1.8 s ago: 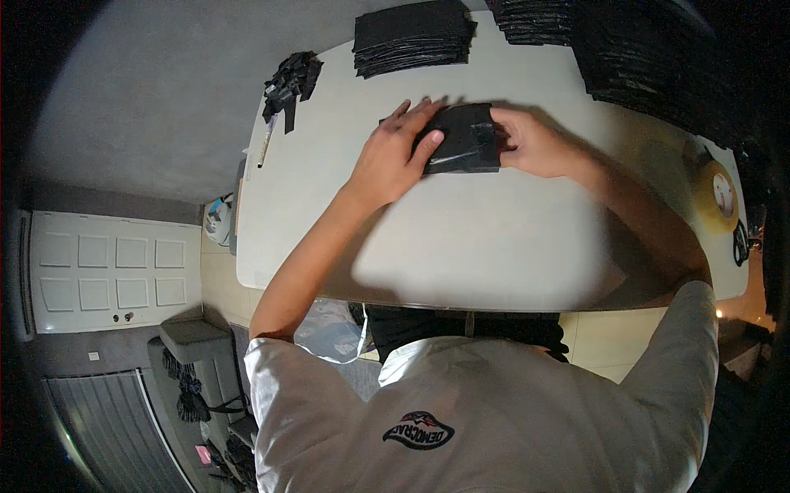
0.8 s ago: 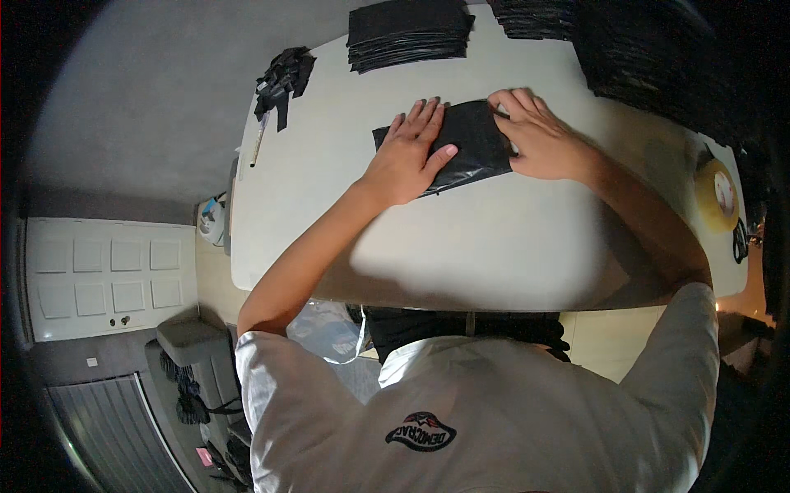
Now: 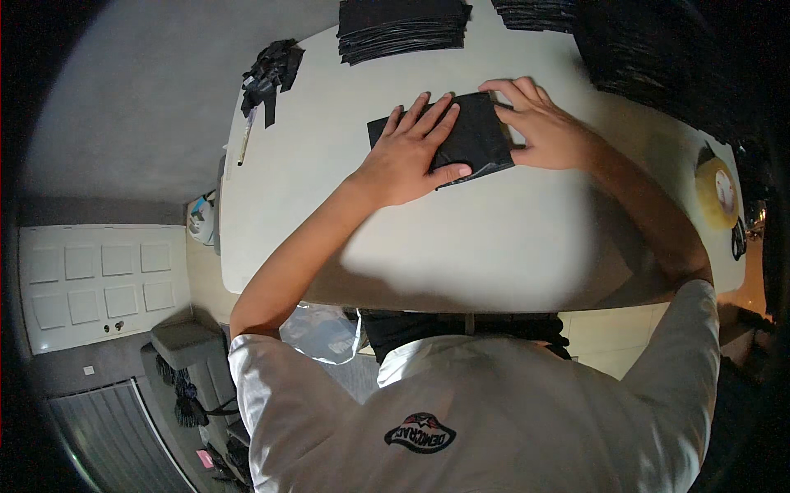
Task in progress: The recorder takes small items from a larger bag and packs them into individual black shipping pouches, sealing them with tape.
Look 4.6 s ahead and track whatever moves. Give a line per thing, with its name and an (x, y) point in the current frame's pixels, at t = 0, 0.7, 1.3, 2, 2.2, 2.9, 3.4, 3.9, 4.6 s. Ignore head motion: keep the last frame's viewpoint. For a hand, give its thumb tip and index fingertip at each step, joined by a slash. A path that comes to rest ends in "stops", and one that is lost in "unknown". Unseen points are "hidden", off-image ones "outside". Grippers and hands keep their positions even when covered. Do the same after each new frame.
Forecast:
black plastic shipping pouch: (444, 142) (457, 67) (405, 21) (379, 43) (382, 83) (362, 75) (379, 58) (456, 142) (461, 146)
left hand: (466, 173)/(453, 107) (449, 29)/(435, 24) outside outside outside outside outside (387, 121)/(376, 117) (409, 129)/(403, 127)
right hand: (512, 149)/(496, 114) (501, 57)/(499, 32) outside (395, 13)/(407, 4) (386, 40)/(394, 25) (381, 47)/(384, 36) (375, 13)/outside (413, 134)/(403, 100) (429, 122)/(440, 107)

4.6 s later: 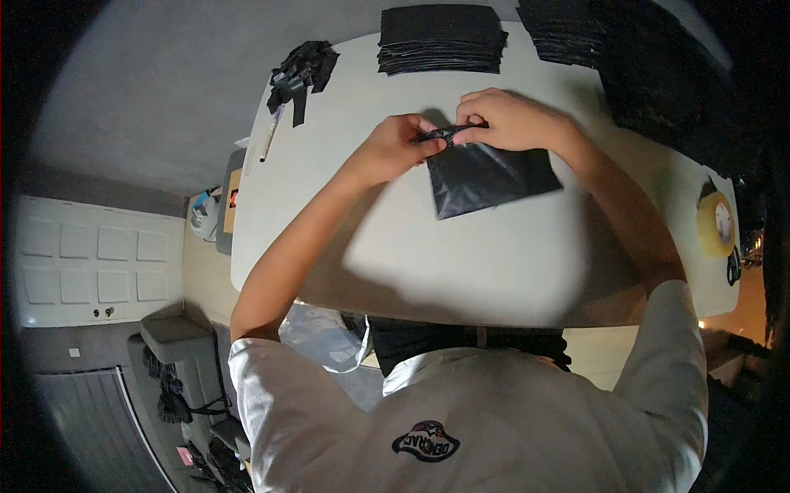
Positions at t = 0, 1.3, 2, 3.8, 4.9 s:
black plastic shipping pouch: (489, 168) (465, 168) (469, 173) (483, 200) (496, 202)
left hand: (441, 147)/(435, 144) (511, 207)/(502, 197) (512, 209)/(504, 202) (453, 132)/(451, 144) (465, 132)/(457, 129)
right hand: (462, 142)/(472, 129) (559, 179)/(563, 182) (521, 233)/(506, 218) (594, 278)/(592, 267) (542, 260)/(539, 247)

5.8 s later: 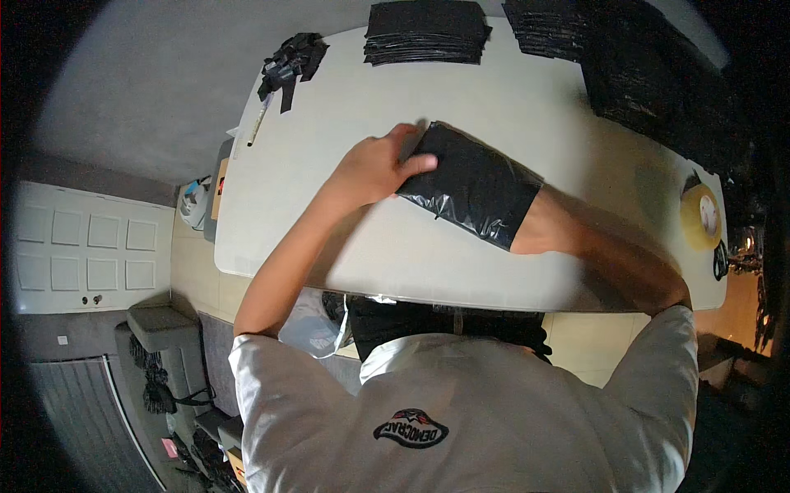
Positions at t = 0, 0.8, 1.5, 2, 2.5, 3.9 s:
black plastic shipping pouch: (472, 185) (463, 186) (441, 189) (445, 189) (448, 186) (377, 117)
left hand: (430, 158)/(415, 130) (403, 206)/(409, 151) (381, 209)/(389, 158) (474, 183)/(479, 144) (483, 192)/(480, 139) (355, 197)/(324, 140)
right hand: (525, 241)/(520, 229) (517, 237)/(510, 225) (515, 250)/(498, 241) (486, 174)/(502, 163) (499, 170)/(518, 167) (378, 72)/(388, 57)

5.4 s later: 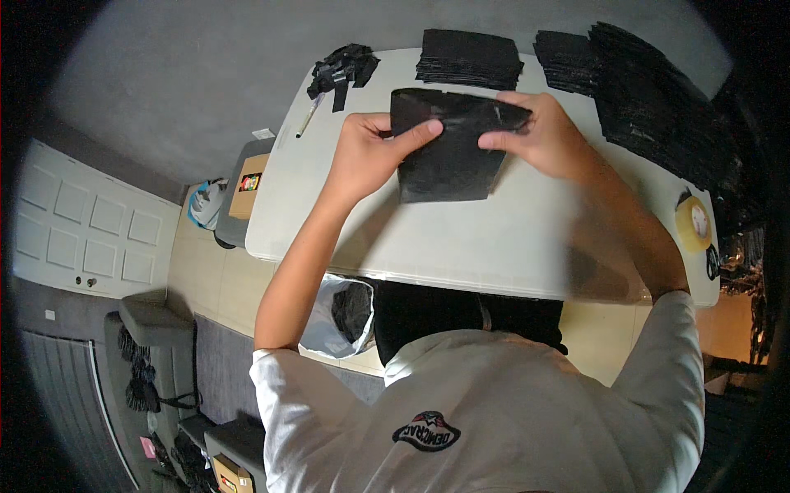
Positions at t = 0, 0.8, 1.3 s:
black plastic shipping pouch: (453, 143) (462, 139) (461, 171)
left hand: (439, 133)/(434, 132) (410, 180)/(432, 164) (428, 209)/(433, 195)
right hand: (479, 146)/(485, 132) (520, 172)/(502, 159) (499, 202)/(505, 191)

